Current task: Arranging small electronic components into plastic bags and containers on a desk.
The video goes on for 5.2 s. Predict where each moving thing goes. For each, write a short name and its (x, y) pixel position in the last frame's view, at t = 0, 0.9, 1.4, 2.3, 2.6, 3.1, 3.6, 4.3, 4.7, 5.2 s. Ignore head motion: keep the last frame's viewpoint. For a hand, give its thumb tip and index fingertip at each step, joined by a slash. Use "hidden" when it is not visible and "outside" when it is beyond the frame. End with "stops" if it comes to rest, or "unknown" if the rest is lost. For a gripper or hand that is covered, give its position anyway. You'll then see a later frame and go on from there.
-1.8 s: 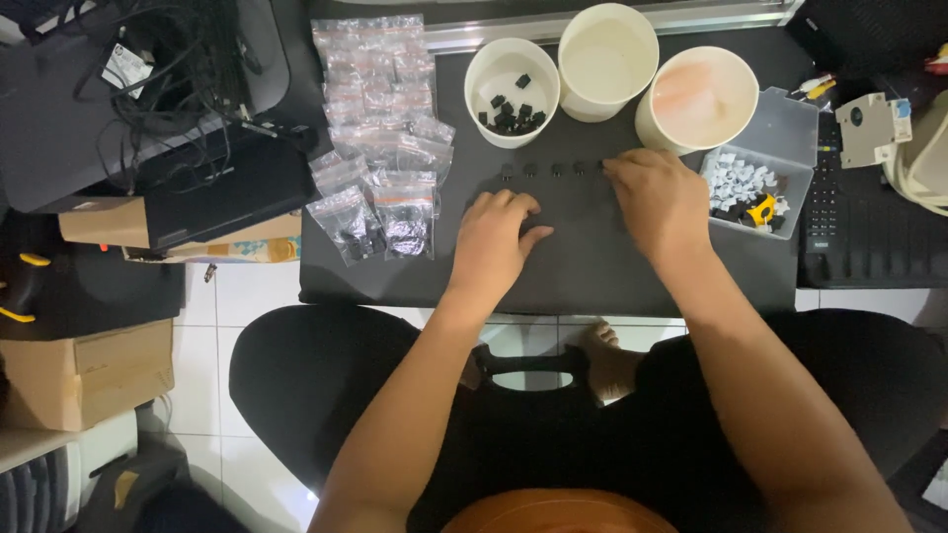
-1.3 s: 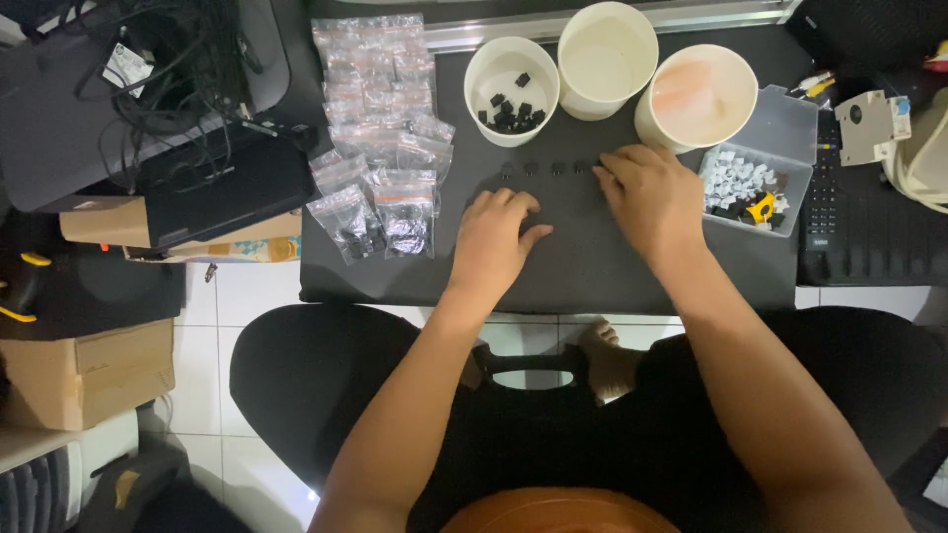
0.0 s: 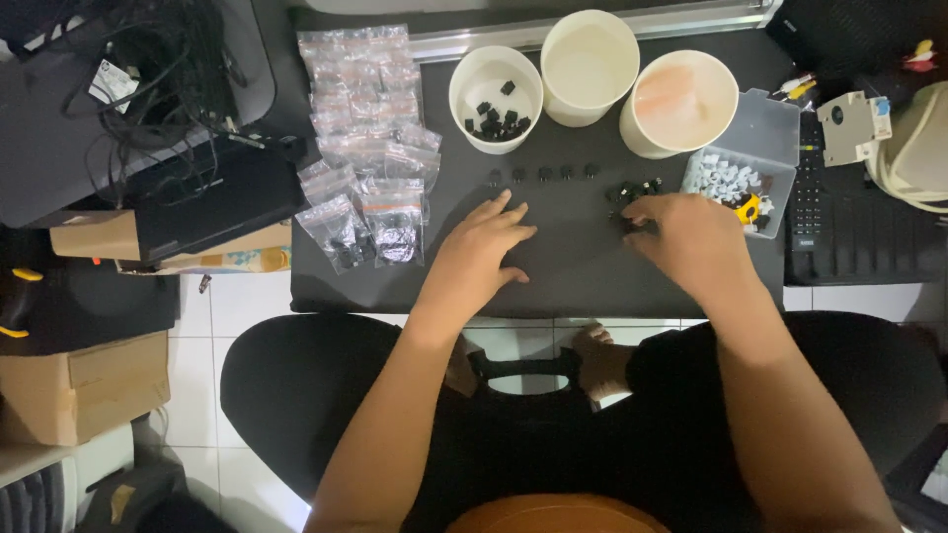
small black switch: (628, 225) (571, 240) (558, 233) (498, 201) (498, 201) (498, 205) (498, 205) hidden hidden hidden
small black switch: hidden hidden hidden hidden hidden (609, 218) (586, 220) (557, 214) (524, 200) (520, 202)
left hand: (527, 278)/(534, 228) (545, 252)/(547, 234) (563, 237)/(563, 226) (500, 210)/(494, 202) (496, 211)/(487, 199) (512, 211)/(501, 200) (549, 246)/(538, 240) (560, 216)/(559, 212) (525, 199)/(521, 199) (527, 204)/(521, 195)
right hand: (642, 240)/(633, 214) (584, 249)/(573, 234) (612, 210)/(616, 205) (622, 204)/(627, 202) (621, 204)/(628, 203) (620, 219)/(618, 205) (591, 230)/(591, 215) (627, 216)/(626, 199) (635, 211)/(636, 196) (639, 212)/(638, 195)

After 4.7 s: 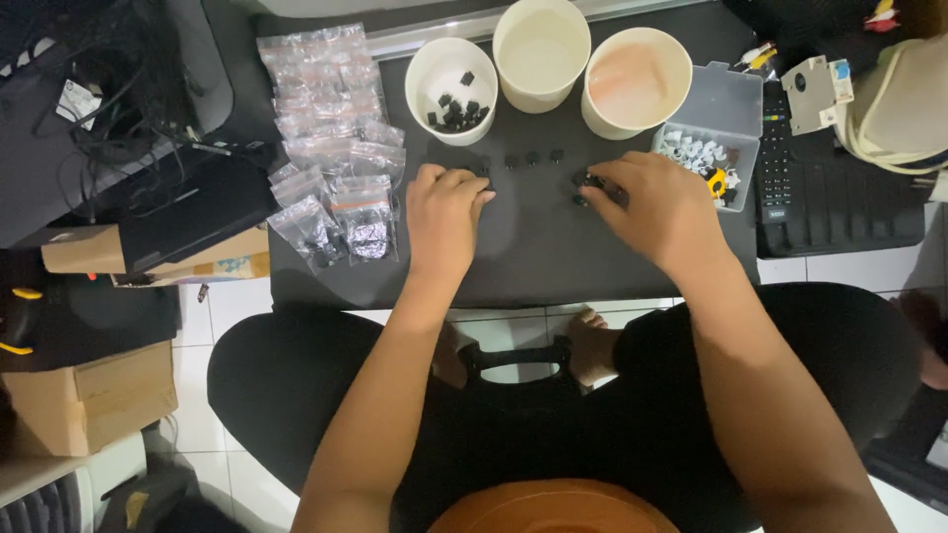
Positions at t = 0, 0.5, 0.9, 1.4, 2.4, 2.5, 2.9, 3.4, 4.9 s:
small black switch: hidden hidden (575, 200) (547, 204) (515, 187) (515, 187) (514, 189) (511, 187) (506, 188)
small black switch: hidden hidden hidden hidden hidden hidden (587, 180) (567, 189) (531, 183)
left hand: (487, 187)/(485, 187) (493, 192)/(487, 184) (500, 202)/(489, 184) (527, 207)/(517, 191) (521, 192)/(515, 177) (522, 192)/(513, 176) (520, 198)/(510, 179) (515, 187)/(508, 174) (499, 199)/(492, 189)
right hand: (593, 191)/(596, 177) (598, 192)/(598, 175) (585, 209)/(583, 203) (569, 198)/(566, 189) (602, 176)/(604, 174) (602, 176)/(605, 174) (597, 183)/(597, 172) (567, 196)/(573, 184) (539, 183)/(540, 179)

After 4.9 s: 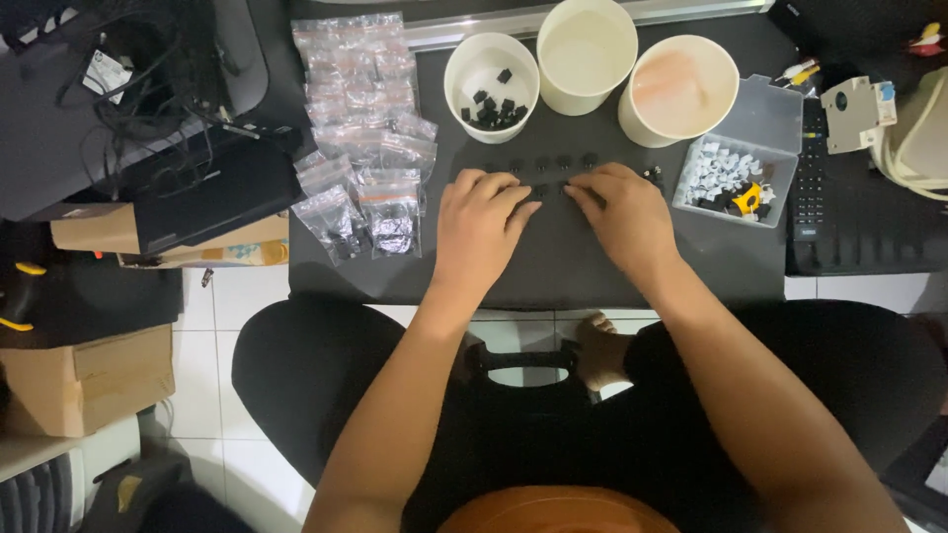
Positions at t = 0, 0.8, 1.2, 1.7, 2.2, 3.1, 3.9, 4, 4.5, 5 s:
small black switch: hidden (627, 182) (601, 184) (591, 180) stops
small black switch: hidden hidden hidden hidden (631, 193) (595, 218) (585, 234) (580, 235) (511, 216) (489, 215)
left hand: (534, 201)/(527, 190) (536, 225)/(502, 144) (532, 235)/(493, 139) (522, 246)/(477, 143) (524, 247)/(468, 141) (524, 244)/(464, 151) (507, 249)/(485, 185) (502, 247)/(473, 176) (483, 251)/(448, 169) (484, 246)/(455, 174)
right hand: (573, 187)/(573, 183) (628, 192)/(632, 175) (605, 200)/(605, 171) (601, 188)/(600, 178) (633, 177)/(637, 173) (597, 227)/(596, 216) (582, 245)/(584, 233) (581, 241)/(582, 233) (518, 222)/(519, 211) (500, 219)/(500, 212)

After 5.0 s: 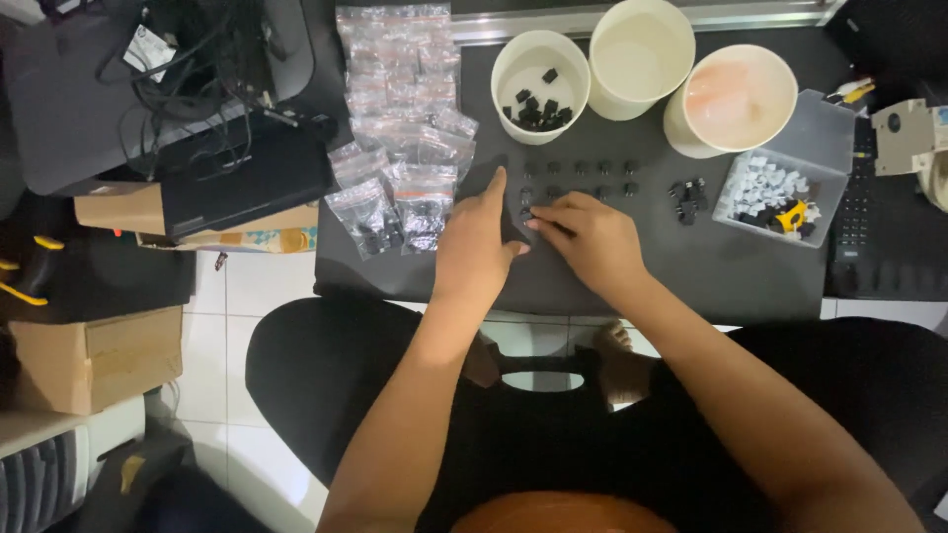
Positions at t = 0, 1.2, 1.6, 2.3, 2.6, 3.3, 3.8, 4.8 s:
small black switch: hidden hidden (680, 196) (589, 236) (573, 236) (570, 232) (559, 234) (551, 220)
right hand: (538, 222)/(539, 214) (664, 211)/(683, 204) (678, 209)/(694, 207) (574, 244)/(582, 212) (588, 249)/(571, 226) (573, 239)/(567, 226) (560, 248)/(560, 228) (561, 227)/(561, 221)

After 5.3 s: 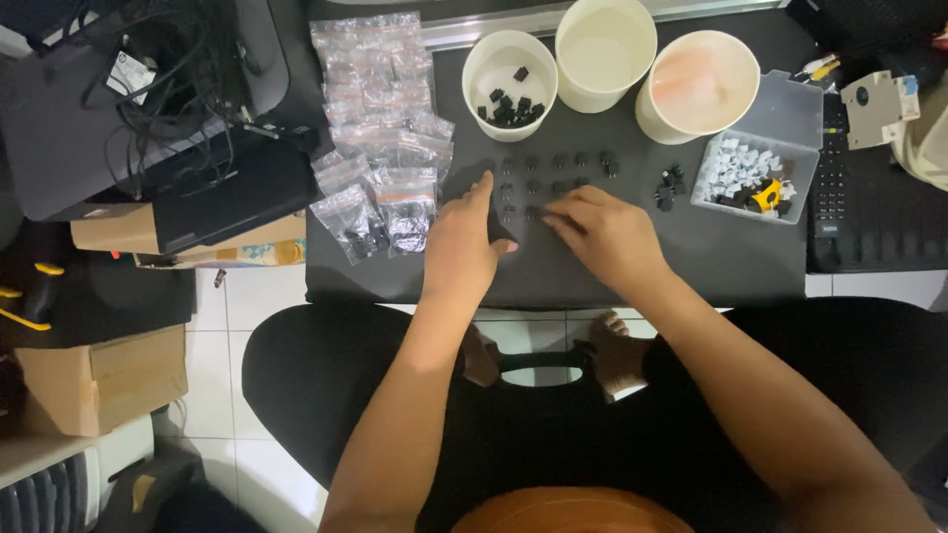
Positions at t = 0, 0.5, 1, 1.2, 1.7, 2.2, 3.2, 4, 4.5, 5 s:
small black switch: hidden (662, 195) (603, 221) (585, 223) (571, 227) (564, 216) stops
right hand: (553, 218)/(551, 211) (666, 211)/(666, 196) (606, 233)/(606, 215) (595, 236)/(592, 208) (569, 233)/(571, 221) (567, 228)/(567, 212) (556, 224)/(562, 211) (569, 224)/(569, 211) stops

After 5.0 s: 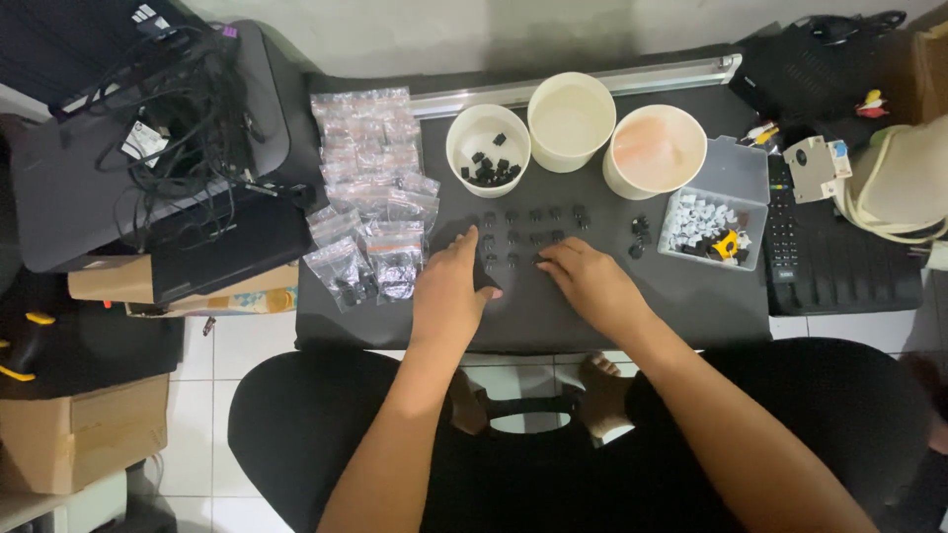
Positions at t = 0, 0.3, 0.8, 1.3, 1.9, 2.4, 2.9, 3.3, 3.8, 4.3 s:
small black switch: hidden hidden hidden hidden hidden hidden hidden (634, 254) (584, 261) (583, 261)
right hand: (545, 264)/(544, 256) (546, 269)/(549, 264) (543, 271)/(550, 258) (548, 263)/(549, 255) (544, 263)/(542, 258) (545, 262)/(542, 255) (616, 261)/(612, 248) (650, 266)/(635, 255) (593, 268)/(604, 253) (587, 271)/(588, 257)

